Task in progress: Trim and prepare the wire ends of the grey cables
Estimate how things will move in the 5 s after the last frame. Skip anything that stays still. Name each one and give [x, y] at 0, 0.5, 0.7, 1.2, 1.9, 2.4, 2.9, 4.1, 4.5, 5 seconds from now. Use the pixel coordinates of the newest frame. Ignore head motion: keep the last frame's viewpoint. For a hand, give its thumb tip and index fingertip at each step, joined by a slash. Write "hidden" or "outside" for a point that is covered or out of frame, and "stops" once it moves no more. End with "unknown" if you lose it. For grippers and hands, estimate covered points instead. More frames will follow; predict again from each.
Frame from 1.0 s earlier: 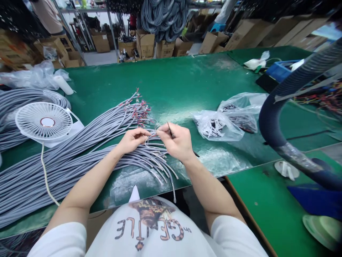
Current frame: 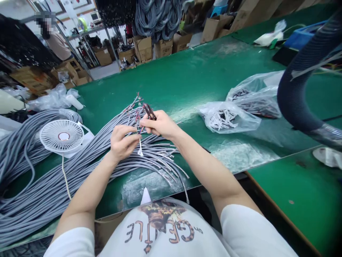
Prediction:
black thread snips: [150, 113] [140, 123] [139, 135] [145, 131] [147, 143] [165, 151] [162, 158] [182, 146] [150, 146] [151, 148]
grey cable: [139, 133] [123, 133] [125, 135] [125, 133] [133, 139] [146, 151] [144, 161] [140, 140] [142, 140] [138, 140]
white strip of cable wrapping: [141, 148] [130, 143] [125, 140] [111, 134] [145, 153] [165, 165] [160, 180] [155, 143] [157, 142] [151, 146]
left hand: [139, 138]/[140, 137] [122, 132]/[123, 131] [122, 132]/[122, 131] [122, 135]/[123, 134] [130, 139]/[134, 137] [142, 146]/[141, 147] [142, 162]/[148, 159] [140, 137]/[141, 139] [142, 138]/[141, 139] [138, 135]/[136, 138]
right hand: [137, 122]/[141, 127] [140, 125]/[136, 127] [135, 139]/[132, 134] [132, 140]/[135, 132] [140, 144]/[138, 146] [153, 155]/[152, 156] [152, 161]/[151, 164] [165, 148]/[166, 146] [147, 146]/[143, 140] [151, 148]/[144, 148]

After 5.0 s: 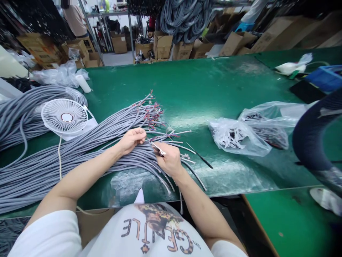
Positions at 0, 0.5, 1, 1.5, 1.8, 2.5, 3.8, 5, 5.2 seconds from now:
black thread snips: [158, 151] [161, 144] [164, 147] [160, 145] [167, 141] [173, 146] [164, 159] [156, 156] [169, 158]
grey cable: [146, 139] [149, 140] [147, 134] [148, 136] [149, 144] [152, 151] [153, 151] [154, 152] [157, 149]
white strip of cable wrapping: [158, 148] [162, 139] [155, 137] [153, 139] [160, 139] [165, 146] [145, 137] [152, 138] [152, 136]
left hand: [148, 134]/[144, 136] [150, 143]/[151, 133] [149, 132]/[146, 132] [146, 139]/[148, 137] [144, 147]/[146, 152] [155, 159]/[153, 150] [153, 148]/[152, 151] [158, 146]/[154, 149] [159, 145]/[154, 148]
right hand: [158, 151]/[150, 149] [155, 142]/[151, 142] [157, 146]/[157, 138] [152, 142]/[148, 139] [154, 138]/[150, 137] [159, 145]/[154, 146] [161, 159]/[155, 152] [157, 158]/[150, 153] [161, 156]/[158, 149]

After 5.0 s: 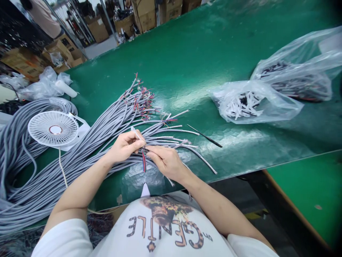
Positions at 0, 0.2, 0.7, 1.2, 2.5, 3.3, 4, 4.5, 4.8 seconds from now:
black thread snips: [148, 151] [161, 151] [238, 107] [289, 113] [151, 131] [148, 132] [147, 130] [139, 130] [141, 134]
grey cable: [143, 148] [145, 144] [147, 136] hidden hidden hidden hidden hidden hidden
grey cable: hidden hidden hidden hidden [131, 142] [131, 144] [127, 144] [124, 148] [125, 154]
white strip of cable wrapping: [136, 133] [136, 132] [230, 99] hidden hidden hidden hidden hidden hidden
left hand: [144, 142]/[143, 145] [146, 140]/[143, 144] [147, 137]/[145, 131] [153, 147]/[152, 144] [131, 143]/[122, 135] [134, 145]/[130, 144] [125, 142]/[124, 145] [123, 151]/[123, 150] [116, 154]/[125, 154]
right hand: [148, 153]/[141, 149] [152, 152]/[148, 143] [222, 109]/[219, 114] [264, 110]/[257, 103] [134, 138]/[140, 140] [130, 140]/[136, 141] [130, 137]/[134, 140] [123, 137]/[127, 141] [122, 140]/[125, 144]

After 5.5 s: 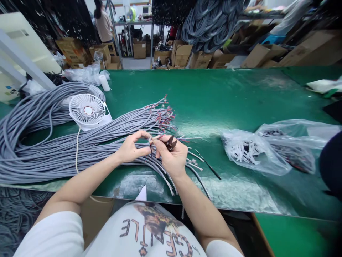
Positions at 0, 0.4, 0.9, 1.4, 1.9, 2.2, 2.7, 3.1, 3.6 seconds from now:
black thread snips: [170, 144] [167, 135] [189, 141] [175, 147] [173, 147] [168, 148] [164, 150] stops
grey cable: [150, 143] [152, 146] [155, 145] [157, 144] [154, 142] [154, 144] [155, 149] stops
left hand: [152, 150]/[150, 141] [155, 150]/[151, 129] [157, 148]/[159, 142] [159, 147]/[162, 139] [156, 144]/[160, 140] [157, 146]/[160, 145] [159, 151]/[154, 155] [159, 153]/[152, 157] [158, 153]/[155, 155]
right hand: [155, 139]/[155, 144] [155, 135]/[158, 140] [170, 138]/[171, 143] [162, 145]/[162, 148] [164, 147]/[160, 143] [165, 150]/[159, 138] [161, 152]/[154, 146] [161, 153]/[154, 149] [161, 154]/[155, 146]

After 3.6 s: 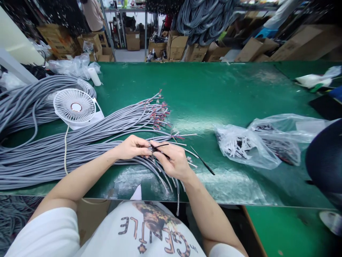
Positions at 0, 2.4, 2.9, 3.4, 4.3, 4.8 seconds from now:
black thread snips: [158, 151] [168, 146] [166, 143] [168, 134] [207, 138] [202, 151]
grey cable: [150, 148] [158, 142] [156, 142] [157, 134] hidden hidden
right hand: [155, 154]/[148, 145] [165, 147]/[160, 146] [166, 146]/[163, 146] [161, 139]/[164, 135] [200, 137]/[200, 135] [202, 152]/[202, 148]

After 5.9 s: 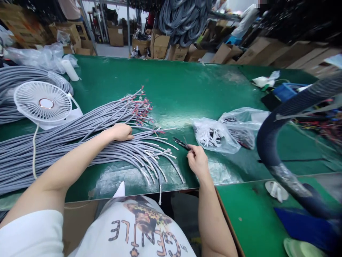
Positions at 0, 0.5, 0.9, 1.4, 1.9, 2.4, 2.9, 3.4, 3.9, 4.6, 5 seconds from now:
grey cable: [133, 135] [140, 133] [146, 131] [157, 129] [162, 138] [164, 140] [164, 142] [164, 136] stops
right hand: [190, 152]/[185, 147] [188, 152]/[183, 149] [187, 152]/[183, 150] [187, 152]/[182, 150] [188, 154]/[184, 149] [179, 153]/[175, 146] [174, 156]/[166, 150] [176, 151]/[171, 142] stops

